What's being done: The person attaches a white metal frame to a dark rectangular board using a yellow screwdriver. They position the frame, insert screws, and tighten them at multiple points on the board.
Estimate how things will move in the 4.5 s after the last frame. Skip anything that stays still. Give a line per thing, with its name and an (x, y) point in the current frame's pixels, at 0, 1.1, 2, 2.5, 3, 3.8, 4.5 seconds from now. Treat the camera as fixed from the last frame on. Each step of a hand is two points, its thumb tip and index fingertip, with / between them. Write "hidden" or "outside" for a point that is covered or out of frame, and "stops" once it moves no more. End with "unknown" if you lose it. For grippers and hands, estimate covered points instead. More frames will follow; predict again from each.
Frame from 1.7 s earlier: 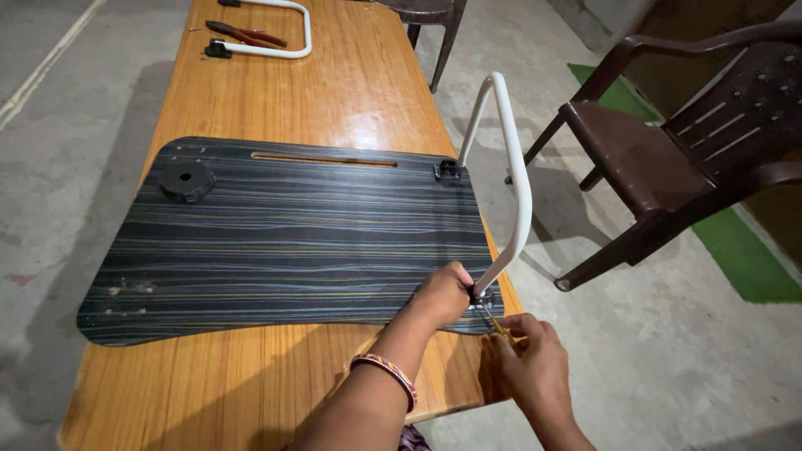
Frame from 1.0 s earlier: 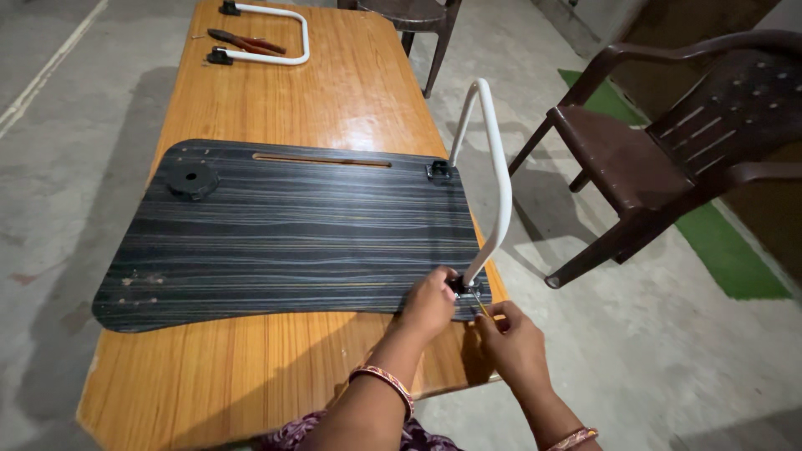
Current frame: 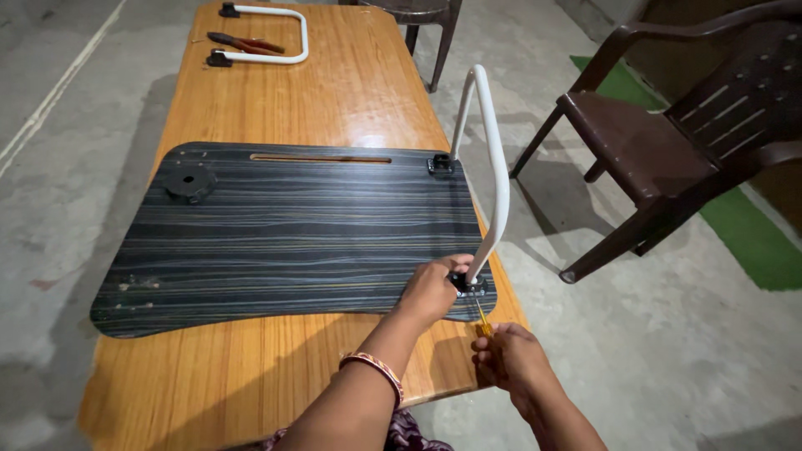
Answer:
white U-shaped metal frame: (494, 143) (498, 139) (515, 140) stops
left hand: (447, 282)/(469, 256) (484, 272)/(482, 269) stops
right hand: (497, 332)/(491, 333) (491, 330)/(485, 329) (492, 325)/(493, 326) (496, 330)/(502, 316) (489, 328)/(498, 327) (483, 330)/(482, 335) (490, 325)/(487, 333)

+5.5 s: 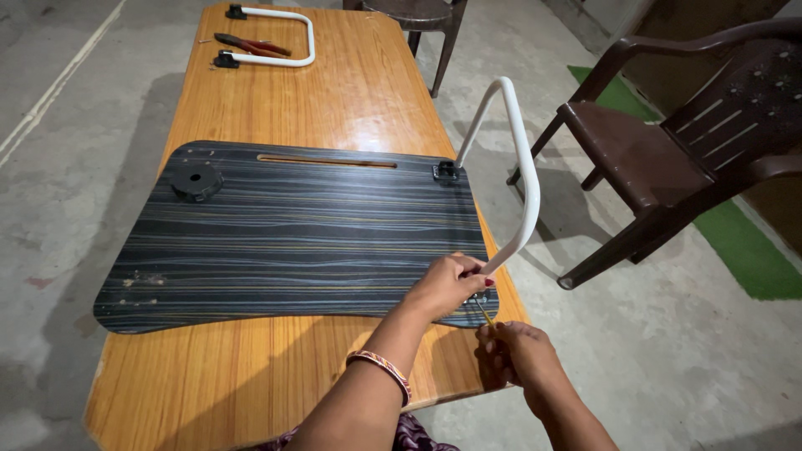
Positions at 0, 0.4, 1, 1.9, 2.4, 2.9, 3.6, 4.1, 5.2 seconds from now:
left hand: (493, 282)/(489, 278) (490, 281)/(491, 278) (492, 281)/(490, 278) (493, 283)/(491, 280) (491, 284)/(490, 280) (491, 283)/(491, 280) (492, 283)/(491, 278) (492, 282)/(492, 278) (470, 291)/(482, 281)
right hand: (500, 327)/(485, 338) (500, 326)/(489, 336) (493, 326)/(491, 335) (496, 327)/(494, 339) (491, 332)/(502, 323) (498, 325)/(489, 333) (498, 335)/(501, 318) (495, 336)/(496, 329) (502, 327)/(489, 330)

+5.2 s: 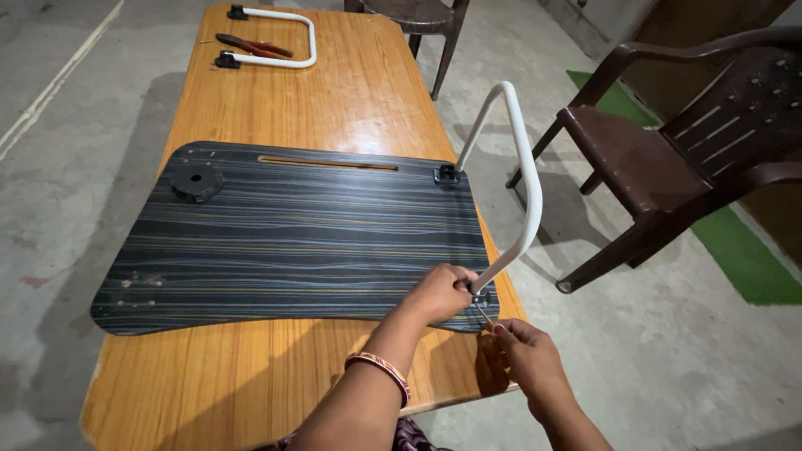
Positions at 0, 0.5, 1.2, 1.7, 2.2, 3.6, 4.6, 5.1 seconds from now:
right hand: (500, 331)/(487, 334) (497, 327)/(486, 331) (491, 345)/(495, 321) (490, 341)/(486, 340) (494, 341)/(499, 324) (500, 339)/(500, 330) (503, 330)/(492, 334) (502, 332)/(490, 336)

